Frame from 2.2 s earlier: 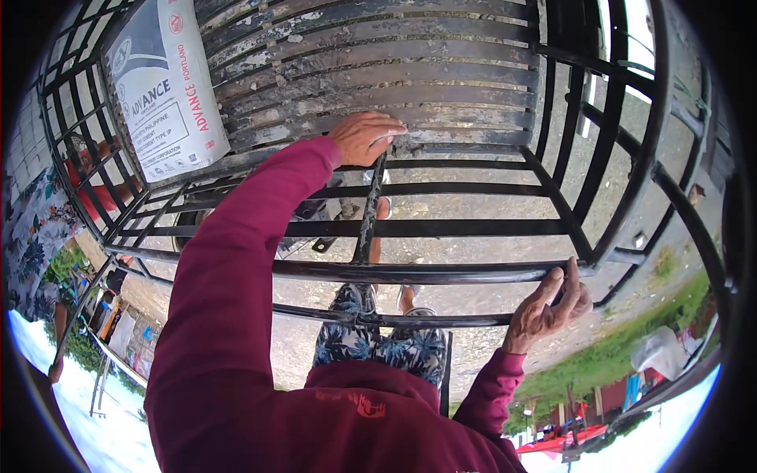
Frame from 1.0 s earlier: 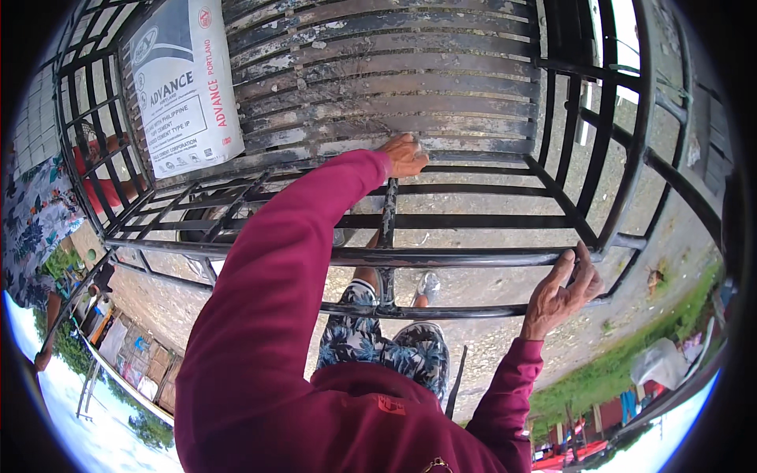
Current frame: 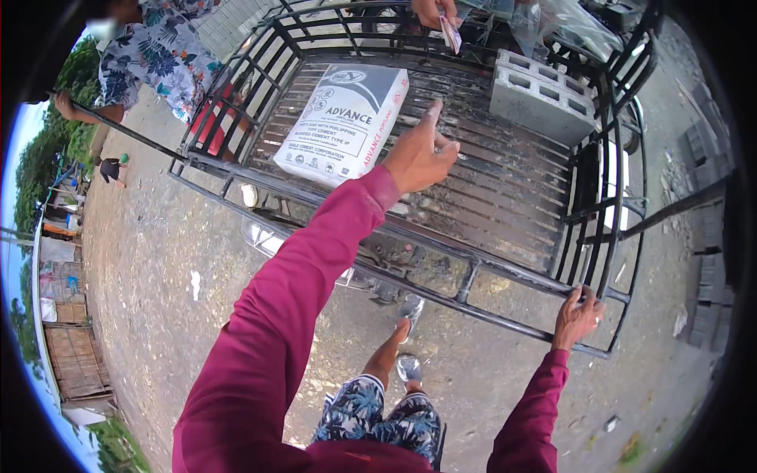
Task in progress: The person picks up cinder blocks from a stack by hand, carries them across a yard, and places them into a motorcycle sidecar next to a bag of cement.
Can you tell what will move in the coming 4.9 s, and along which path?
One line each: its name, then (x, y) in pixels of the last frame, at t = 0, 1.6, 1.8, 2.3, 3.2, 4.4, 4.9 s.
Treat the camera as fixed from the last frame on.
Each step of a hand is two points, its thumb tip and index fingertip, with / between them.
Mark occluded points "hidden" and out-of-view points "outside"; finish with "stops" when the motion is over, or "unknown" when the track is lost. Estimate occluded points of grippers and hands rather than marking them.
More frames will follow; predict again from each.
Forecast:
left hand: (452, 151)/(437, 106) (160, 232)/(161, 236) (156, 160)/(156, 164) (210, 50)/(212, 52) outside outside outside
right hand: (580, 290)/(588, 289) (166, 112)/(169, 112) (194, 81)/(198, 81) (249, 37)/(250, 38) outside outside outside

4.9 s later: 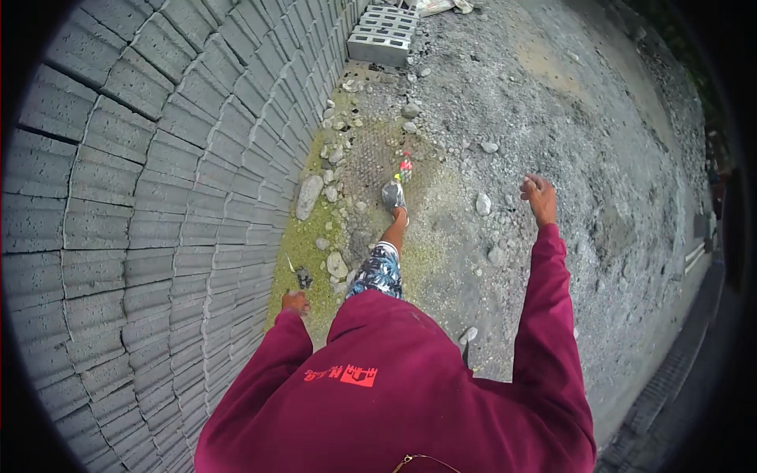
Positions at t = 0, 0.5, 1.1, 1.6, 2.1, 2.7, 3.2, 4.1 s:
gray three-hole cinder block: (378, 48) (378, 48) (377, 56) (374, 67) (386, 78) (410, 102) (427, 108) (478, 223)
gray three-hole cinder block: (382, 34) (382, 34) (382, 34) (382, 34) (382, 34) (378, 44) (384, 45) (368, 180)
left hand: (303, 294)/(304, 295) (358, 102)/(356, 107) (392, 46)/(382, 44) (390, 55)/(385, 56) (385, 68)/(384, 71) (415, 103)/(418, 107) (433, 106)/(432, 111) (484, 217)/(488, 219)
right hand: (526, 184)/(525, 181) (507, 152)/(511, 161) (452, 51)/(453, 56) (476, 78)/(478, 84) (420, 44)/(422, 46) (381, 45)/(382, 41) (394, 44)/(390, 41) (375, 159)/(360, 160)

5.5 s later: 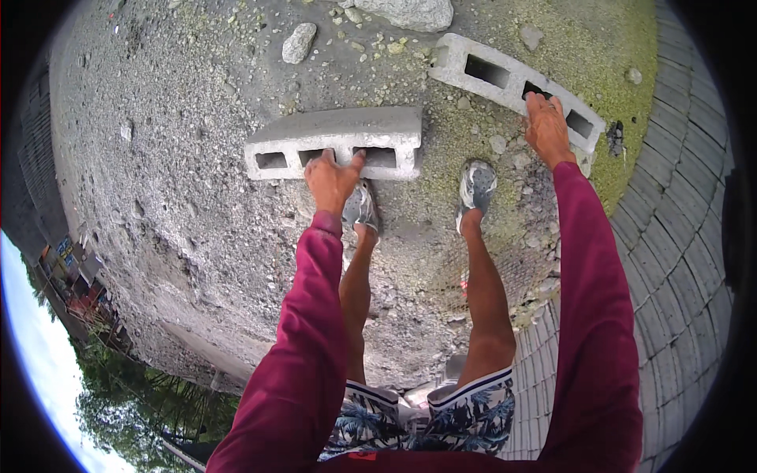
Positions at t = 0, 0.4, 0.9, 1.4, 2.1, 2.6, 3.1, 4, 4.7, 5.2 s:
gray three-hole cinder block: (335, 144) (341, 143) (314, 173) (334, 206) (240, 254) outside hidden hidden hidden hidden
gray three-hole cinder block: (518, 95) (525, 101) (524, 104) (529, 96) (621, 196) (714, 150) hidden hidden hidden hidden
left hand: (363, 162)/(340, 169) (361, 148)/(339, 153) (280, 191)/(276, 195) (343, 227)/(321, 220) (235, 299)/(230, 291) outside unknown
right hand: (536, 124)/(535, 105) (536, 124)/(536, 105) (538, 127)/(537, 109) (503, 84)/(530, 103) (642, 208)/(632, 206) unknown

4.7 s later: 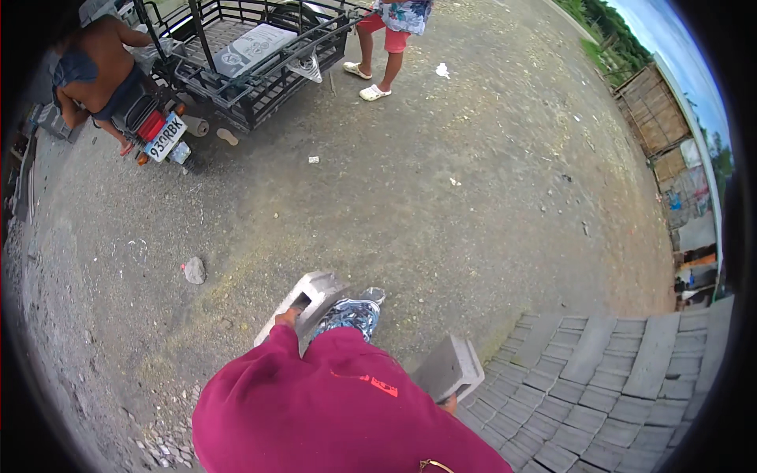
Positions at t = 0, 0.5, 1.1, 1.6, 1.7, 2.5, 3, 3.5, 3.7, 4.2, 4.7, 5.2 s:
gray three-hole cinder block: (302, 306) (383, 176) (424, 87) (411, 41) (411, 35) (357, 6) (360, 2) (355, 18) (343, 8) outside (338, 7) (344, 8)
gray three-hole cinder block: (450, 370) (505, 239) (519, 110) (478, 43) (470, 29) outside outside (328, 9) (329, 8) outside (335, 1) (336, 2)
left hand: (299, 310)/(294, 314) (391, 176)/(378, 191) (432, 87)/(425, 98) (412, 38)/(413, 48) (409, 33)/(410, 41) (363, 4)/(364, 5) outside (363, 7)/(363, 9) outside/(346, 2) outside outside/(343, 1) outside/(344, 3)
right hand: (458, 384)/(452, 377) (516, 253)/(510, 250) (535, 119)/(529, 121) (487, 42)/(486, 48) (477, 27)/(482, 34) outside outside (336, 5)/(335, 6) (337, 4)/(337, 5) outside outside (334, 3)/(343, 6)

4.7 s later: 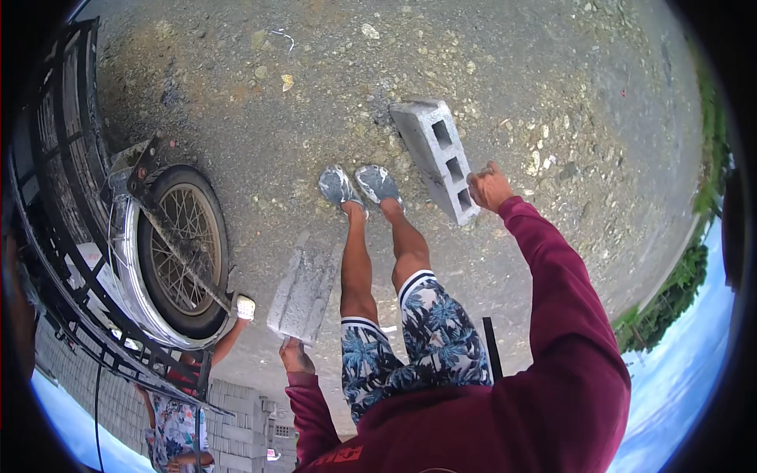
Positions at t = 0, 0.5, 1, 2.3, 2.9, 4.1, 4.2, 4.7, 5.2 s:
gray three-hole cinder block: (304, 291) (318, 294) (304, 299) (300, 260) (193, 216) (29, 241) (30, 216) (47, 156) (51, 148)
gray three-hole cinder block: (435, 157) (445, 150) (440, 183) hidden hidden hidden hidden hidden hidden
left hand: (296, 338)/(296, 330) (302, 336)/(296, 328) (299, 354)/(297, 345) (300, 330)/(313, 315) (158, 312)/(163, 280) unknown
right hand: (469, 190)/(470, 180) (445, 140)/(450, 159) (480, 193)/(475, 188) unknown

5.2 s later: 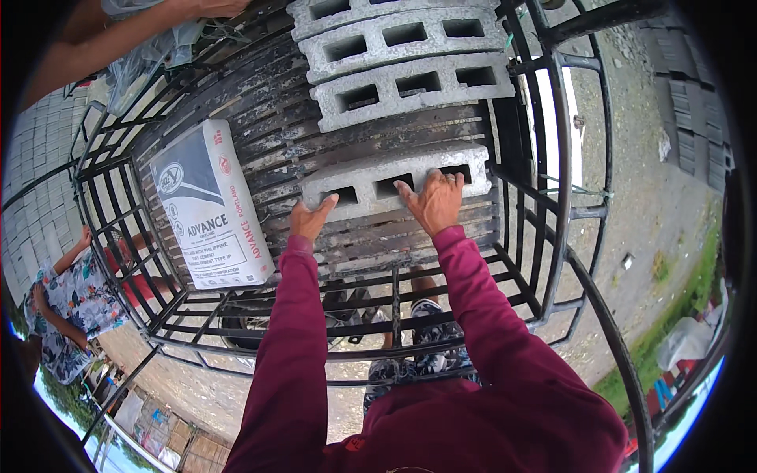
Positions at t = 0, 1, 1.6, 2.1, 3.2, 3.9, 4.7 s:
gray three-hole cinder block: (396, 182) (426, 130) (409, 142) (409, 142) (409, 142) hidden hidden
left hand: (332, 198)/(318, 198) (304, 171)/(302, 170) (313, 211)/(301, 210) (332, 206)/(323, 208) (366, 433)/(371, 433) (178, 398)/(177, 390) (147, 345)/(152, 345)
right hand: (404, 184)/(432, 184) (466, 123)/(483, 116) (453, 267)/(459, 262) (449, 270)/(455, 264) (369, 375)/(374, 372) (151, 402)/(149, 396) (113, 283)/(116, 281)

